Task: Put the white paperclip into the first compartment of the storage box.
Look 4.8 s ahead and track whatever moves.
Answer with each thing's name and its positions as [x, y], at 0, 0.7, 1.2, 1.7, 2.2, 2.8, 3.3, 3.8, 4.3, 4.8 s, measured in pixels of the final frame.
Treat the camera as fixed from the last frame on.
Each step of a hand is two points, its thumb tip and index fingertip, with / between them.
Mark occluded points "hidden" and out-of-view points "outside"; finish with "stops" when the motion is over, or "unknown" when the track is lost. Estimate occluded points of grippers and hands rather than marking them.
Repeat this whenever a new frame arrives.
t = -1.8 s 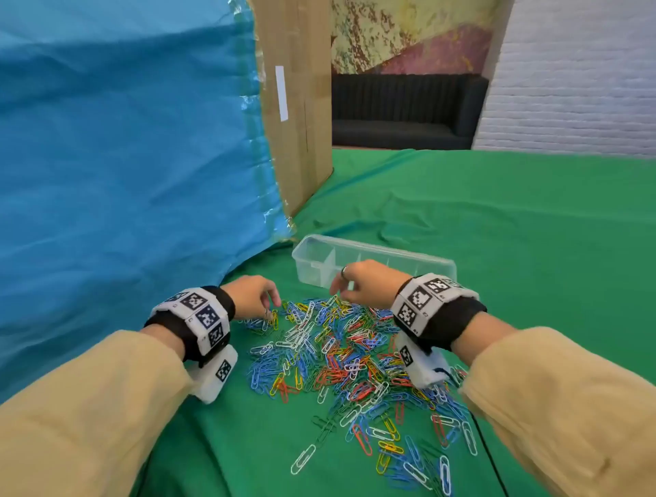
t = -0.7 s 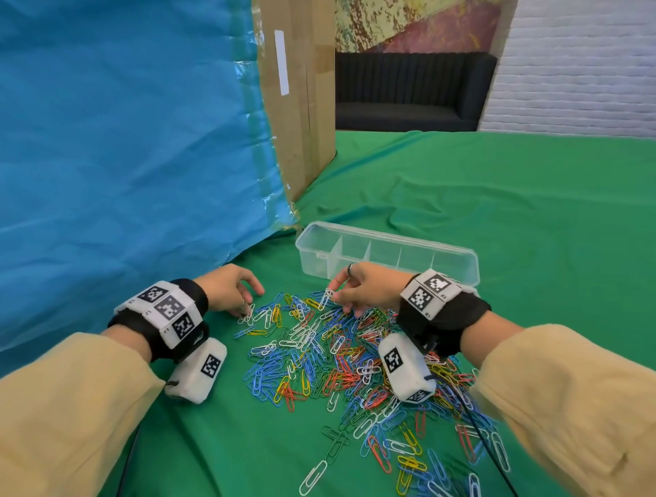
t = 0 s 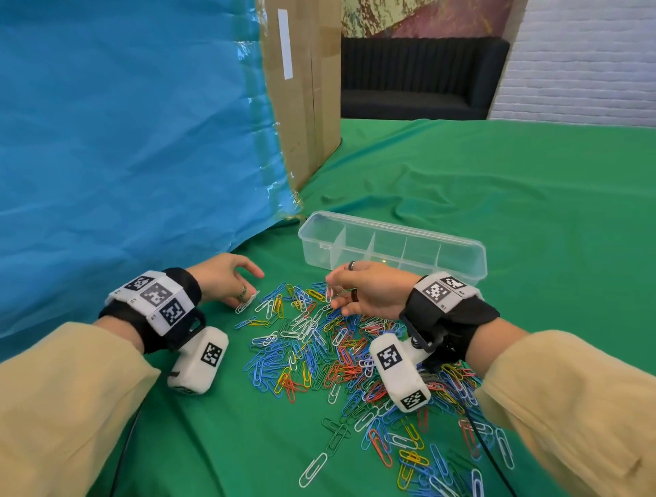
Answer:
bunch of white paperclips: [246, 301] [258, 304] [266, 305] [271, 274] hidden hidden [263, 284] [259, 293] [258, 308] hidden
bunch of white paperclips: [330, 292] hidden hidden [315, 283] hidden hidden [333, 290] [338, 292] [347, 296] hidden
left hand: [237, 293]/[259, 279] [254, 281]/[260, 288] [269, 306]/[265, 305] [270, 273]/[269, 278] [281, 284]/[266, 298] [267, 321]/[268, 324] [283, 278]/[265, 279] [279, 273]/[283, 279] [268, 314]/[269, 306] [270, 311]/[261, 309]
right hand: [326, 279]/[331, 282] [301, 280]/[300, 295] [299, 325]/[305, 316] [316, 288]/[320, 285] [303, 278]/[313, 293] [299, 305]/[320, 310] [320, 279]/[325, 281] [335, 272]/[313, 274] [329, 273]/[327, 281] [299, 289]/[301, 279]

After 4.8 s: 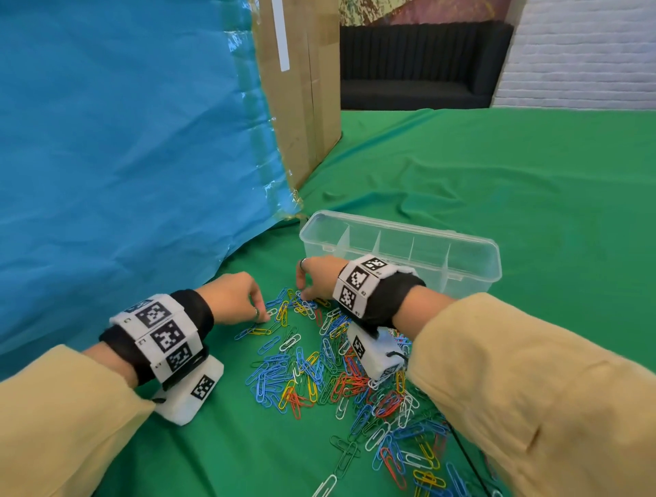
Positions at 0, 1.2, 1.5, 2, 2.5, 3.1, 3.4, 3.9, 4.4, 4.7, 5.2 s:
bunch of white paperclips: hidden hidden hidden [280, 226] [302, 237] [322, 269] stops
bunch of white paperclips: hidden hidden hidden [375, 234] [339, 235] [326, 269] stops
bunch of white paperclips: hidden hidden hidden hidden hidden hidden hidden hidden [298, 306] [291, 287] [284, 284]
left hand: [272, 318]/[262, 317] [295, 219]/[308, 227] [300, 234]/[297, 253] [291, 219]/[303, 229] [292, 211]/[302, 229] [305, 211]/[299, 216] [283, 225]/[295, 223] [304, 310]/[315, 295] [291, 310]/[304, 303] [294, 296]/[302, 291] [289, 292]/[291, 284]
right hand: [301, 294]/[303, 283] [340, 264]/[344, 272] [399, 227]/[400, 232] [361, 212]/[352, 225] [342, 197]/[329, 225] [341, 181]/[329, 206] [348, 183]/[338, 200] [336, 311]/[325, 303] [335, 299]/[343, 298] [365, 269]/[365, 272] [350, 296]/[351, 284]

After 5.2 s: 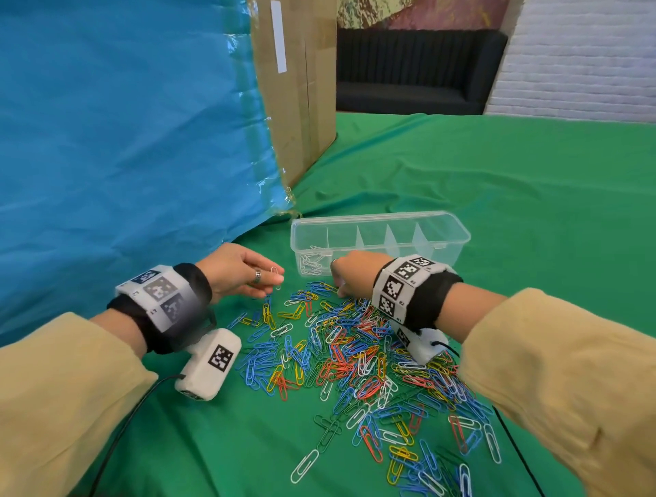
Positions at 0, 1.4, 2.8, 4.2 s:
bunch of white paperclips: [276, 275] [277, 291] [274, 275] hidden
bunch of white paperclips: hidden [335, 297] hidden [387, 261]
left hand: [280, 283]/[282, 276] [284, 283]/[292, 289] [278, 272]/[281, 274] [325, 327]/[322, 321]
right hand: [338, 289]/[340, 278] [323, 287]/[329, 289] [330, 314]/[333, 313] [375, 251]/[369, 258]

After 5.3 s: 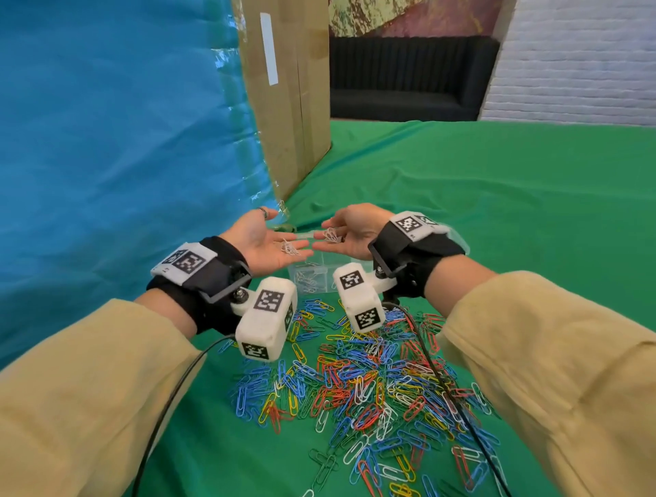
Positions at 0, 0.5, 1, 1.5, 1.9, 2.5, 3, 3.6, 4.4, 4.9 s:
white paperclip: [309, 493] [309, 493] [309, 493] [309, 493] [309, 493] [309, 493] [309, 493] [309, 493] outside outside
bunch of white paperclips: [289, 248] [306, 279] stops
bunch of white paperclips: [331, 236] [310, 279] stops
bunch of white paperclips: hidden hidden hidden hidden [290, 321] [288, 304] hidden hidden hidden hidden
bunch of white paperclips: hidden hidden hidden hidden hidden hidden hidden [382, 306] [403, 326] [406, 330]
left hand: [283, 214]/[301, 239] [305, 249]/[314, 237] [305, 270]/[310, 268] [294, 258]/[290, 249] [289, 318]/[295, 317] [277, 303]/[297, 303] [315, 337]/[320, 344] [314, 496]/[304, 453] outside/[309, 469] [315, 491]/[320, 488]
right hand: [329, 224]/[315, 227] [332, 298]/[330, 264] [337, 278]/[340, 272] [308, 227]/[320, 233] [329, 351]/[324, 353] [356, 317]/[354, 308] [368, 317]/[370, 308] [381, 301]/[386, 299] [399, 314]/[406, 313] [403, 325]/[401, 309]

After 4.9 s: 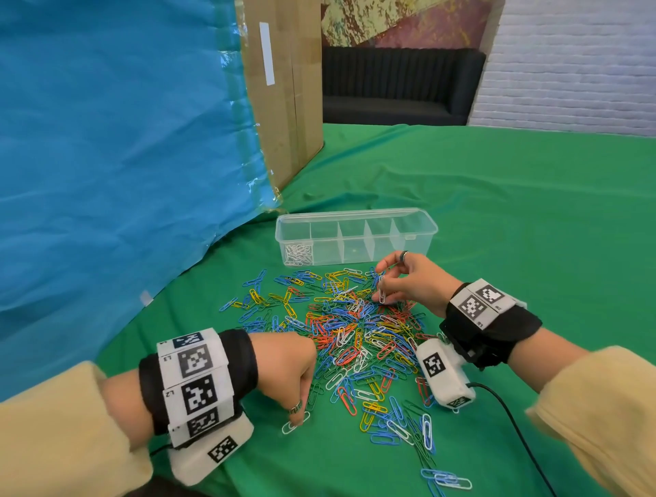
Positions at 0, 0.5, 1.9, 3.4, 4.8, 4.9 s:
white paperclip: [295, 422] [288, 289] hidden hidden hidden hidden
bunch of white paperclips: hidden [287, 288] hidden hidden [293, 267] [291, 254]
bunch of white paperclips: [381, 290] [350, 311] [354, 309] hidden [380, 271] [372, 258]
left hand: [301, 408]/[306, 409] [306, 297]/[293, 299] [299, 350]/[300, 354] [324, 288]/[316, 285] [312, 253]/[304, 260] [308, 243]/[303, 247]
right hand: [379, 286]/[377, 272] [344, 326]/[344, 349] [346, 304]/[359, 311] [341, 289]/[352, 294] [367, 260]/[357, 266] [358, 253]/[351, 256]

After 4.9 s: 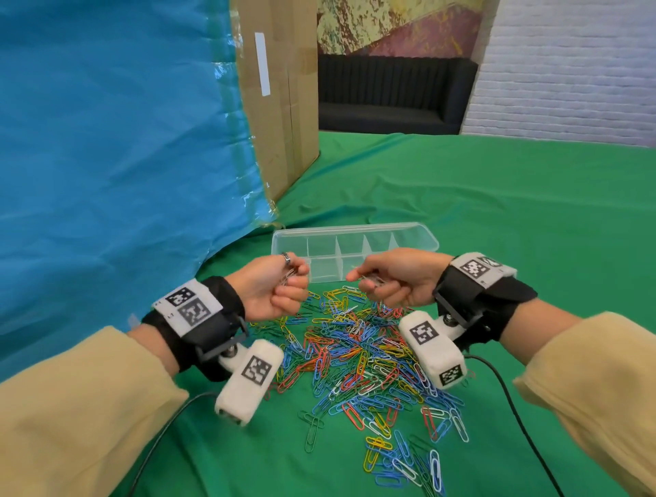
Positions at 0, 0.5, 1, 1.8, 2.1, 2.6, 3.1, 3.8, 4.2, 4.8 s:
bunch of white paperclips: [288, 275] [280, 243] [296, 266] stops
bunch of white paperclips: [373, 279] [312, 230] [299, 266] stops
bunch of white paperclips: hidden hidden hidden hidden [364, 281] [383, 254] [398, 265] hidden hidden hidden
white paperclip: hidden hidden hidden hidden hidden [351, 299] [329, 302] hidden hidden hidden
left hand: [306, 263]/[301, 269] [276, 214]/[279, 236] [309, 226]/[319, 224] [344, 317]/[340, 311] [350, 295]/[354, 282] [353, 298]/[353, 294] [347, 290]/[347, 295] [318, 346]/[317, 326] [303, 333]/[321, 312] [307, 292]/[326, 302]
right hand: [359, 273]/[352, 277] [306, 203]/[300, 225] [349, 240]/[345, 251] [365, 285]/[369, 286] [364, 273]/[370, 274] [383, 242]/[392, 247] [400, 266]/[398, 261] [353, 329]/[353, 314] [362, 310]/[356, 309] [355, 313]/[358, 310]

